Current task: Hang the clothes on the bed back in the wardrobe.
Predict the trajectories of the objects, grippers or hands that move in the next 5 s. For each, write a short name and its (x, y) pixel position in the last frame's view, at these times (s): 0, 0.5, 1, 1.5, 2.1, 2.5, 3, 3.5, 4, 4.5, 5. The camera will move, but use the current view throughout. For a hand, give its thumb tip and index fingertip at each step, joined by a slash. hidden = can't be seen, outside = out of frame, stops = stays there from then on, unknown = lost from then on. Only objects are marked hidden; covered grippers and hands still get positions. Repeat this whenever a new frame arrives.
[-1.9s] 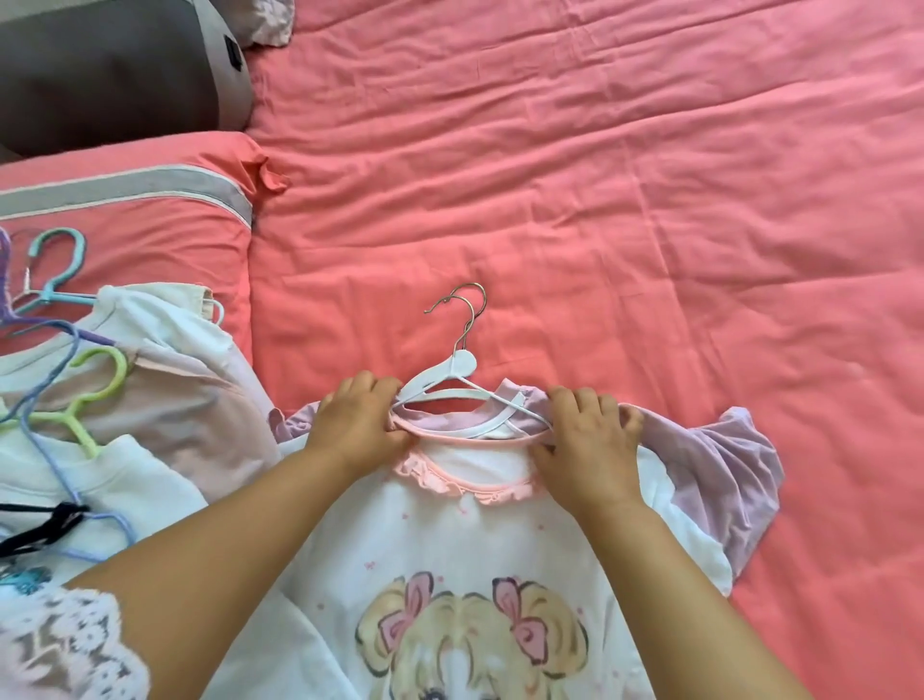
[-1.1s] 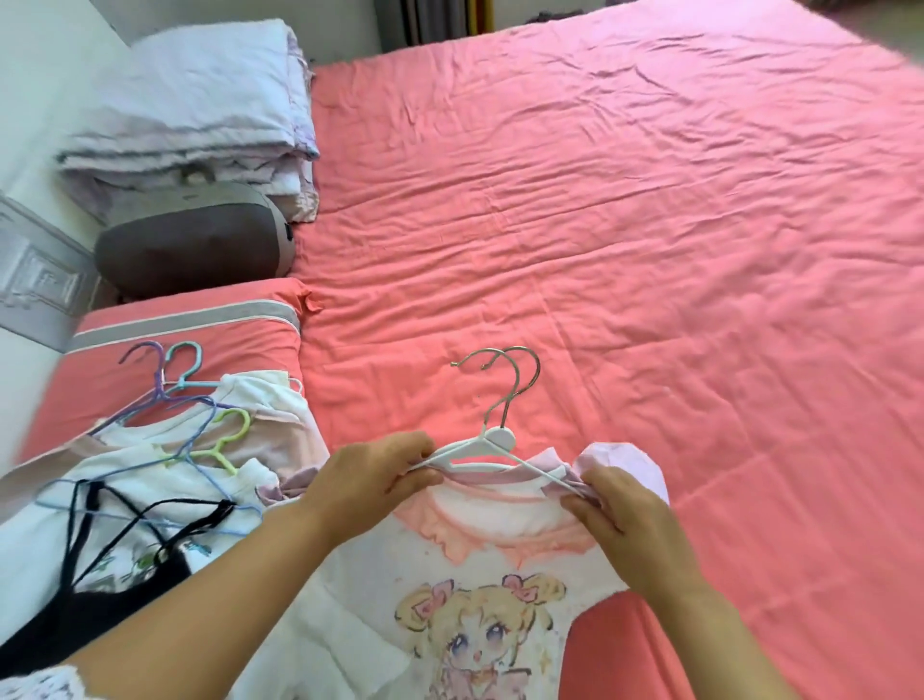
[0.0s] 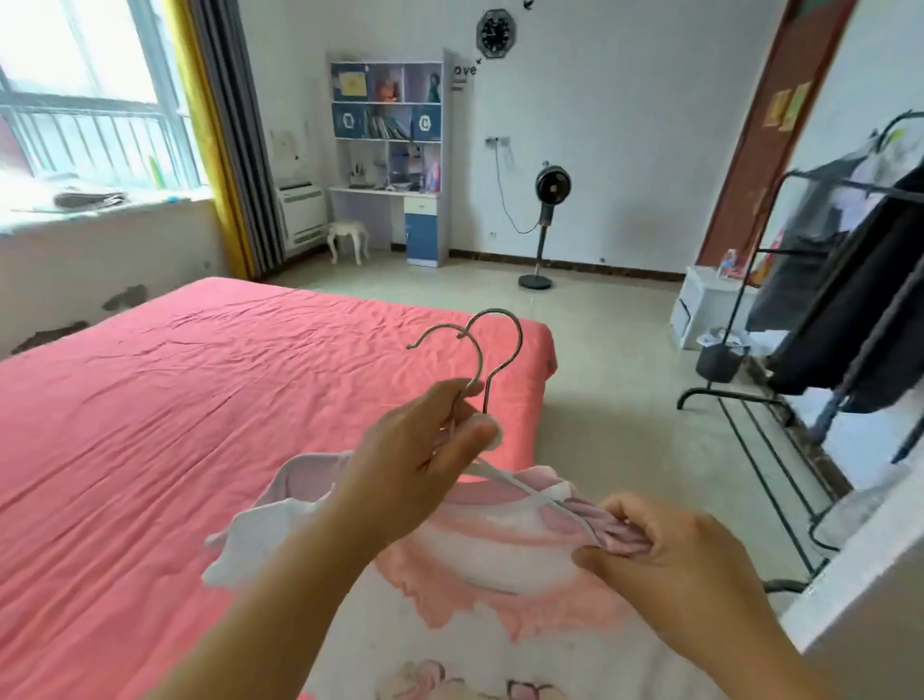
white cartoon dress and lilac shirt on hangers: (484, 628) outside hidden hidden hidden hidden hidden hidden hidden hidden hidden
left hand: (492, 426)/(497, 396) outside unknown
right hand: (567, 559)/(585, 523) outside unknown

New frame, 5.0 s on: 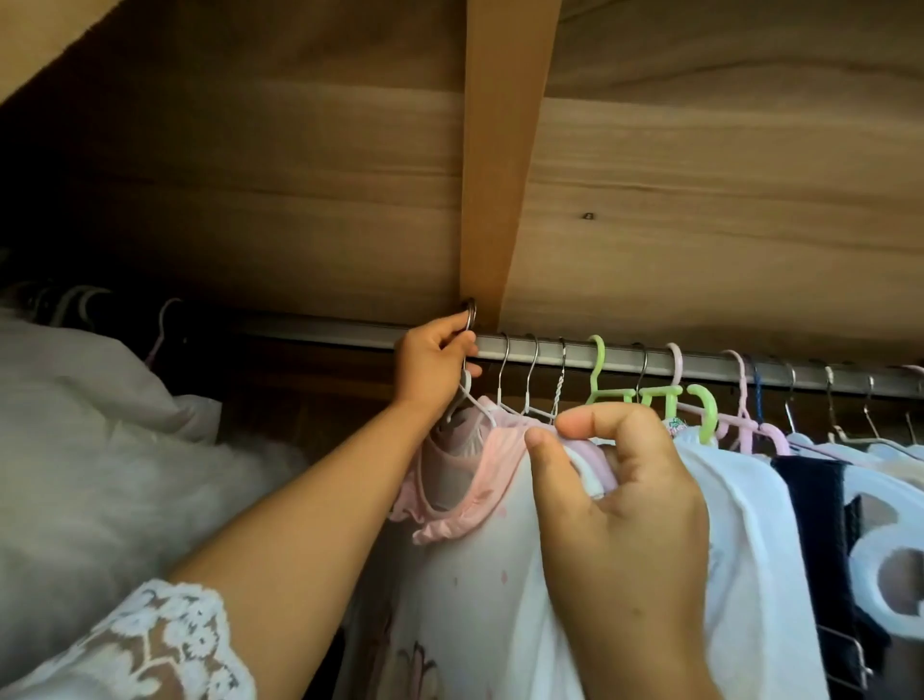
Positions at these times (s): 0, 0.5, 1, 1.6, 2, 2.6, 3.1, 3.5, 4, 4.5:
white cartoon dress and lilac shirt on hangers: (469, 585) (475, 608) (476, 596) (481, 606) (498, 629) (524, 656) hidden hidden hidden hidden
left hand: (462, 334)/(464, 312) (466, 356)/(453, 320) (456, 341)/(456, 304) (473, 366)/(436, 351) (459, 385)/(464, 410) (481, 387)/(469, 395) outside unknown
right hand: (531, 426)/(551, 439) (527, 449)/(572, 446) (627, 411)/(547, 426) (620, 428)/(592, 401) (613, 458)/(590, 409) (566, 504)/(611, 406) outside unknown

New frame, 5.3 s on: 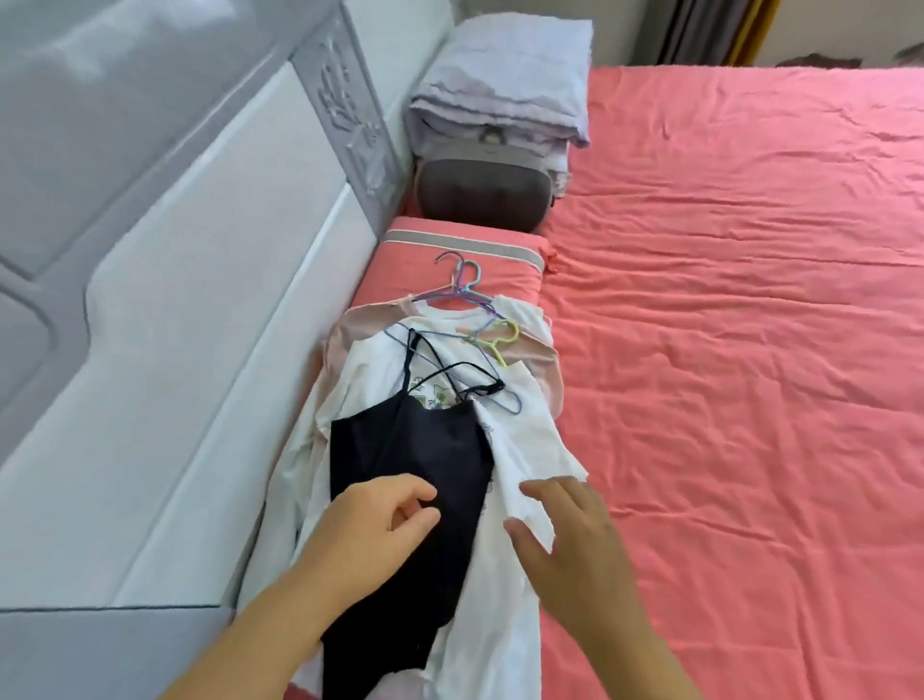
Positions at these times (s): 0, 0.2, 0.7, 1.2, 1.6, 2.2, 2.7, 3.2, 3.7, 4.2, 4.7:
black camisole and white T-shirt on hangers: (419, 476) (419, 476) (429, 462) (427, 459) (435, 455) (436, 453) (428, 431) (437, 531) outside hidden hidden
left hand: (436, 511)/(443, 494) (432, 460)/(437, 448) (433, 367)/(435, 360) (438, 337)/(435, 338) (464, 333)/(460, 332) (457, 339)/(447, 332) (453, 307)/(424, 308) (506, 346)/(459, 365) unknown
right hand: (510, 520)/(516, 495) (509, 444)/(514, 427) (496, 358)/(497, 368) (489, 373)/(490, 373) (511, 381)/(514, 380) (508, 388)/(525, 378) (513, 359)/(515, 343) (603, 483)/(613, 445) unknown

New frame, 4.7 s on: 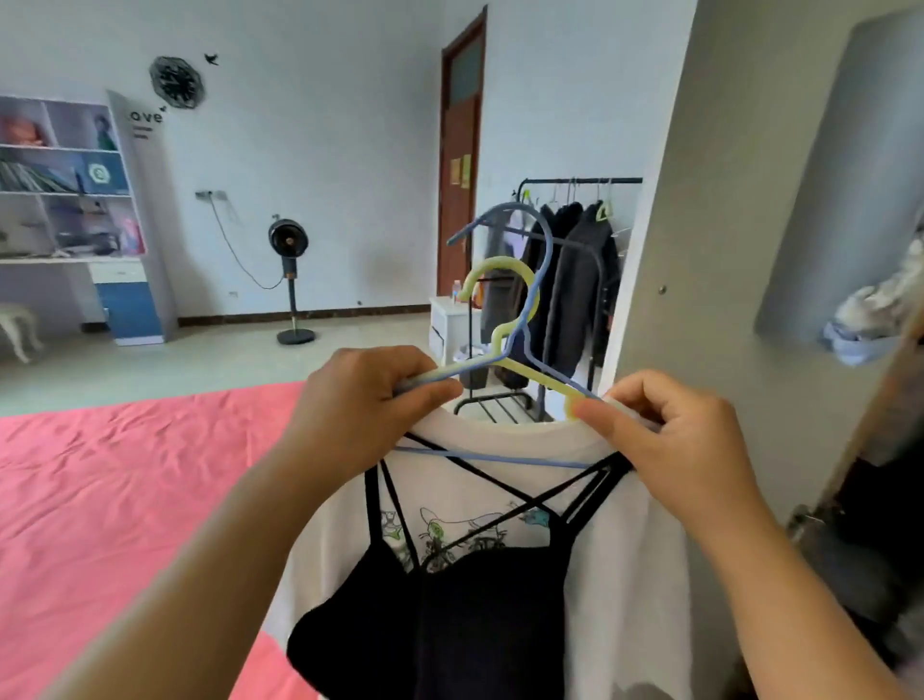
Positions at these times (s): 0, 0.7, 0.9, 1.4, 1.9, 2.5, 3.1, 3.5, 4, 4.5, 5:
black camisole and white T-shirt on hangers: (476, 592) outside outside outside outside outside outside outside outside outside outside
left hand: (455, 380)/(431, 397) outside outside outside outside outside outside outside outside outside outside
right hand: (568, 404)/(601, 421) outside outside outside outside outside outside outside outside outside outside

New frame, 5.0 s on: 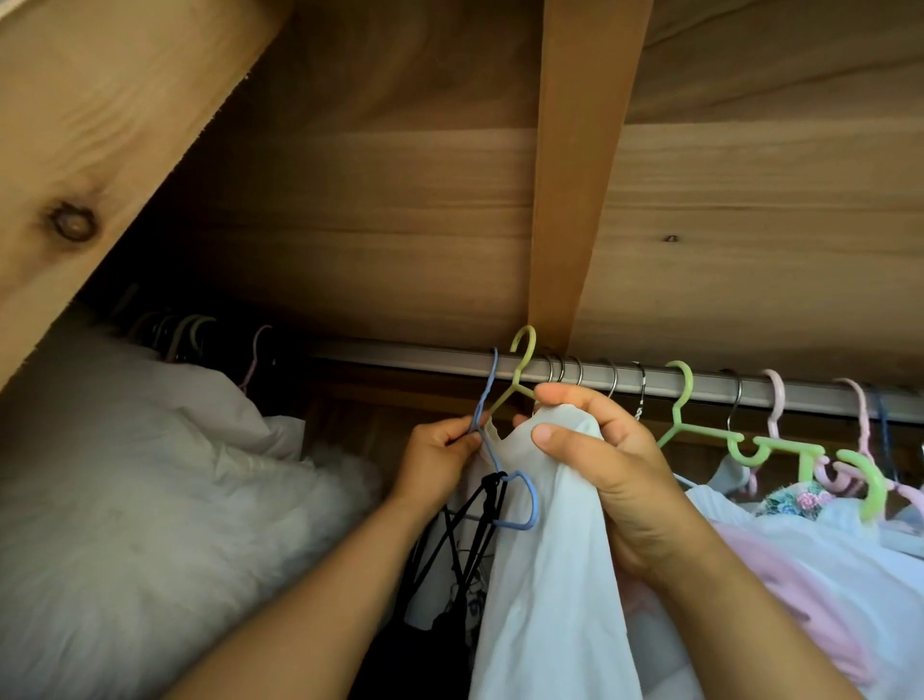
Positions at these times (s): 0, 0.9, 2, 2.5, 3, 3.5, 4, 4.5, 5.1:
black camisole and white T-shirt on hangers: (505, 592) (499, 588) (488, 588) outside outside stops
left hand: (473, 436)/(484, 412) (473, 360)/(481, 345) (527, 346)/(521, 334) (510, 447)/(529, 462) unknown
right hand: (534, 440)/(527, 396) (537, 434)/(525, 385) (496, 462)/(518, 402) (589, 581)/(575, 525) unknown

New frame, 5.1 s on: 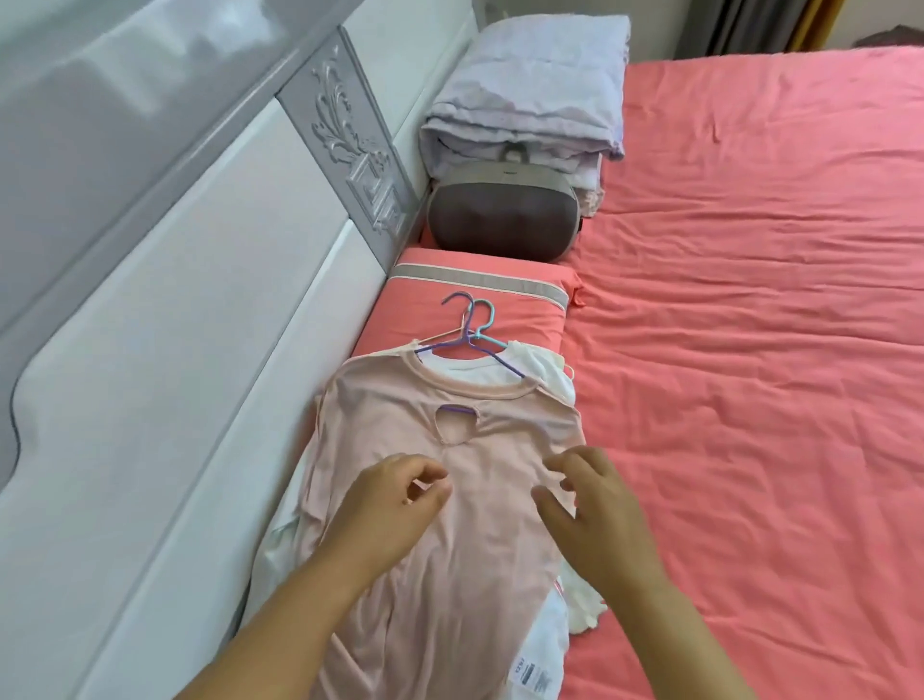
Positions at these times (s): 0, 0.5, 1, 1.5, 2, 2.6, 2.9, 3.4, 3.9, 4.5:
pink keyhole top and white garment on hangers: (455, 534) (448, 481) (450, 485) (446, 475) (403, 525) outside hidden hidden hidden hidden
left hand: (447, 483)/(453, 476) (434, 367)/(430, 351) (436, 357)/(437, 347) (419, 362)/(425, 361) (415, 364)/(388, 372) unknown
right hand: (534, 489)/(540, 463) (498, 372)/(507, 357) (502, 368)/(503, 366) (495, 383)/(493, 373) (499, 405)/(508, 415) unknown

